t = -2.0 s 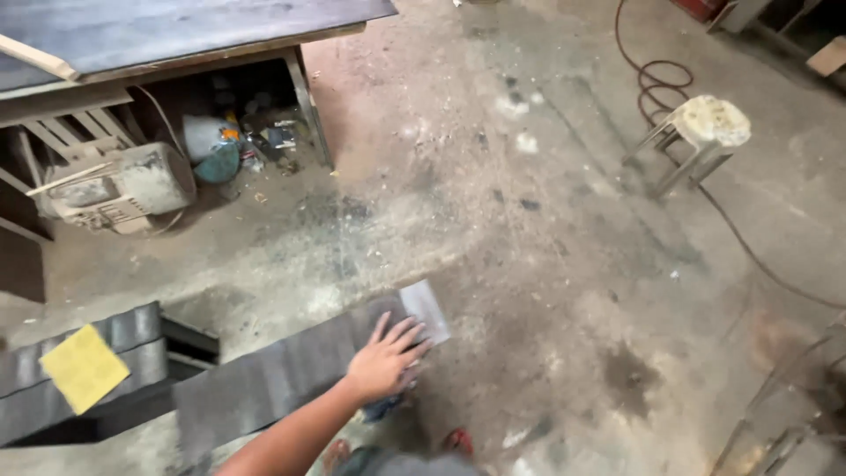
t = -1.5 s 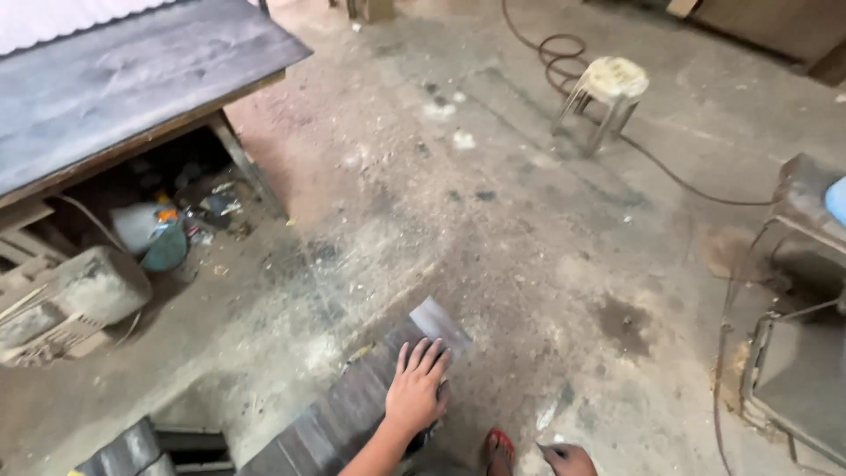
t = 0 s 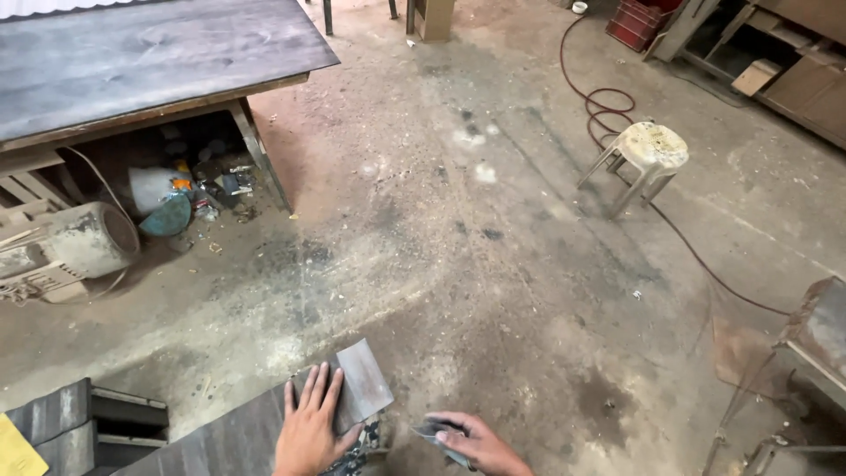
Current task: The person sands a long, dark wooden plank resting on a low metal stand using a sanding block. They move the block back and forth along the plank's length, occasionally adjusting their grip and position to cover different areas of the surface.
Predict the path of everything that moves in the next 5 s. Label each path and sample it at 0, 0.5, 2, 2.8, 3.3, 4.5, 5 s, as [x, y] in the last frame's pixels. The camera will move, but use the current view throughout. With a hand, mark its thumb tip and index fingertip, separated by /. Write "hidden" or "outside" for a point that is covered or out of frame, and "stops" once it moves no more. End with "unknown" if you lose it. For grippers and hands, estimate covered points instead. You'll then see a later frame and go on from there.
dark gray sanding block: [444, 438] [371, 426] [372, 406] [443, 445] [411, 449] [381, 413] [375, 409]
long dark wooden plank: [249, 436] [228, 459] [236, 456] [232, 460] [248, 446] stops
left hand: [363, 424]/[338, 370] [363, 425]/[335, 371] [361, 433]/[344, 370] [359, 448]/[367, 406] [329, 375]/[313, 374] [325, 373]/[311, 382] [326, 373]/[312, 382]
right hand: [439, 436]/[427, 419] [352, 454]/[365, 406] [373, 452]/[365, 400] [437, 457]/[451, 440] [396, 455]/[407, 420] [368, 442]/[367, 405] [363, 442]/[367, 405]

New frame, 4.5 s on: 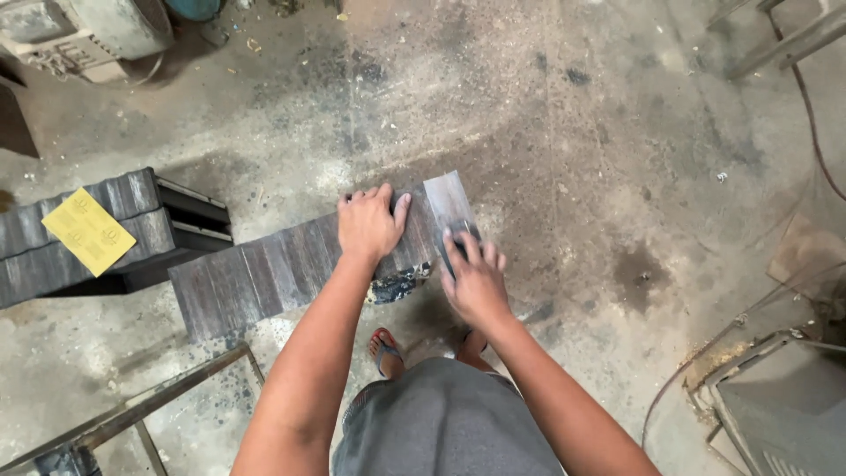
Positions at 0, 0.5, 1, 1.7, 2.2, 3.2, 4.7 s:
dark gray sanding block: [461, 247] [456, 243] [457, 242] [453, 224] [445, 198] [459, 226] [474, 248]
right hand: [446, 272]/[447, 237] [442, 271]/[447, 237] [441, 266]/[444, 231] [434, 242]/[439, 215] [430, 222]/[432, 194] [448, 253]/[449, 220] [464, 281]/[462, 235]

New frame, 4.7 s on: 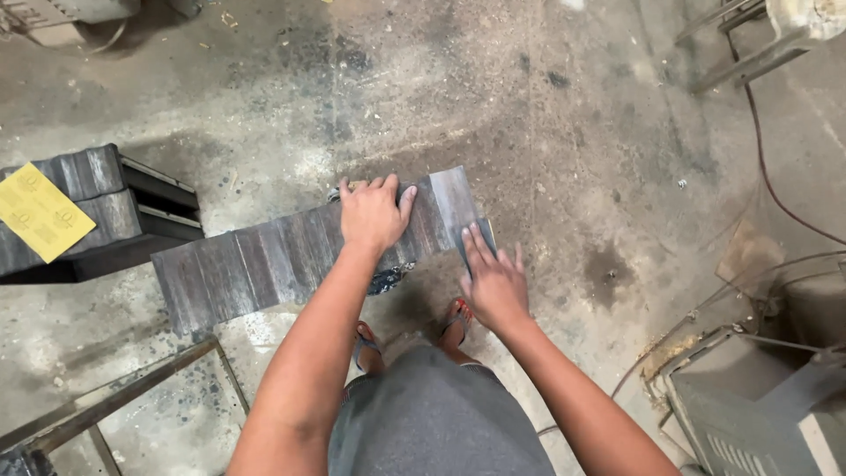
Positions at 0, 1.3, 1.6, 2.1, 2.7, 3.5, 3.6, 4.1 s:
dark gray sanding block: [477, 246] [470, 239] [469, 230] [477, 252] [469, 220] [450, 190] [463, 224] [480, 295]
left hand: [413, 193]/[394, 197] [411, 192]/[394, 196] [412, 194]/[394, 198] [413, 194]/[394, 197] [413, 194]/[394, 198] [413, 193]/[394, 197] [413, 193]/[394, 197] [422, 195]/[416, 165]
right hand: [466, 279]/[465, 232] [433, 272]/[455, 214] [432, 269]/[455, 210] [472, 290]/[469, 245] [435, 254]/[457, 207] [418, 245]/[439, 181] [428, 276]/[446, 207] [496, 315]/[483, 286]

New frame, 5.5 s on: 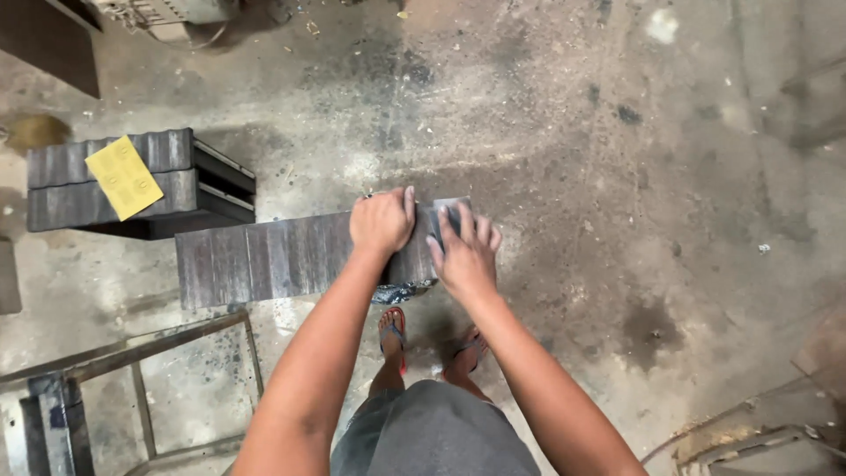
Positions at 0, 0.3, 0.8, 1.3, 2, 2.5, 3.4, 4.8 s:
dark gray sanding block: [451, 225] [451, 226] [455, 229] [455, 222] [458, 244] [423, 257] [417, 281] [407, 233]
left hand: [412, 191]/[403, 210] [410, 191]/[403, 209] [413, 191]/[405, 210] [413, 191]/[405, 210] [413, 191]/[406, 209] [361, 196]/[353, 201] [363, 203]/[358, 217] [362, 203]/[360, 218]
right hand: [430, 244]/[441, 215] [428, 240]/[439, 212] [436, 245]/[442, 219] [434, 243]/[441, 216] [441, 268]/[446, 239] [409, 283]/[415, 255] [382, 319]/[410, 263] [391, 264]/[394, 214]

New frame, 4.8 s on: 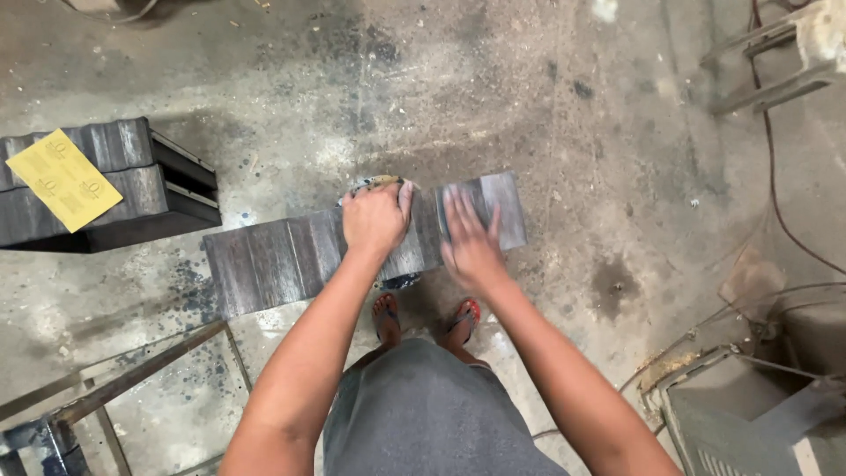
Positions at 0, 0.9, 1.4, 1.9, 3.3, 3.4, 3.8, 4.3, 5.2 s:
dark gray sanding block: [460, 214] [470, 219] [473, 229] [465, 214] [470, 211] [473, 225] [468, 242] [470, 235] [478, 204]
right hand: [445, 246]/[445, 196] [454, 240]/[455, 198] [456, 255]/[457, 210] [448, 245]/[447, 202] [452, 237]/[454, 199] [451, 245]/[455, 204] [442, 257]/[446, 216] [448, 257]/[452, 217] [456, 227]/[464, 187]

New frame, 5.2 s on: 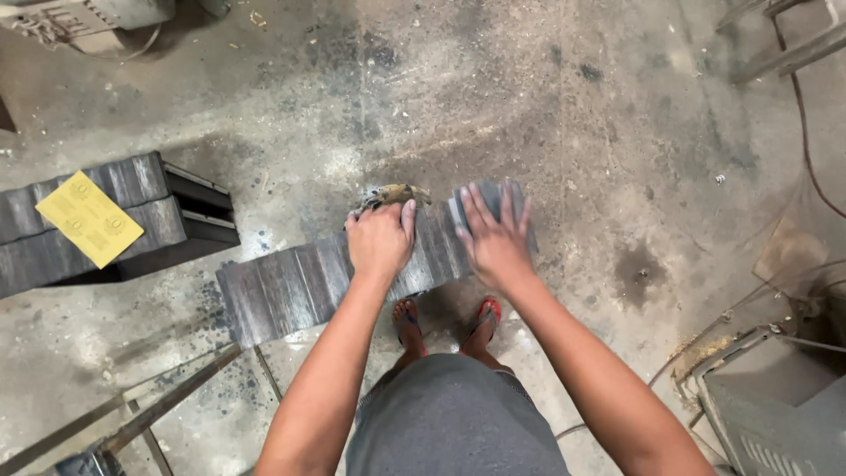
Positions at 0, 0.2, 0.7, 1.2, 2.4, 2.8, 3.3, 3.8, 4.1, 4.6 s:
dark gray sanding block: [481, 214] [500, 279] [526, 274] [498, 232] [486, 225] [509, 270] [482, 215] [513, 271] [483, 247] [473, 239]
left hand: [411, 203]/[401, 222] [414, 206]/[404, 207] [529, 308]/[522, 261] [505, 267]/[489, 217] [521, 231]/[479, 201] [528, 269]/[496, 237] [519, 226]/[486, 197] [533, 269]/[509, 233] [519, 249]/[482, 215] [515, 231]/[476, 199]
right hand: [461, 239]/[465, 197] [482, 296]/[479, 267] [514, 267]/[519, 270] [504, 191]/[493, 185] [472, 166]/[488, 187] [470, 165]/[491, 188] [474, 160]/[489, 187] [473, 158]/[492, 180] [471, 159]/[485, 184] [473, 159]/[477, 185]

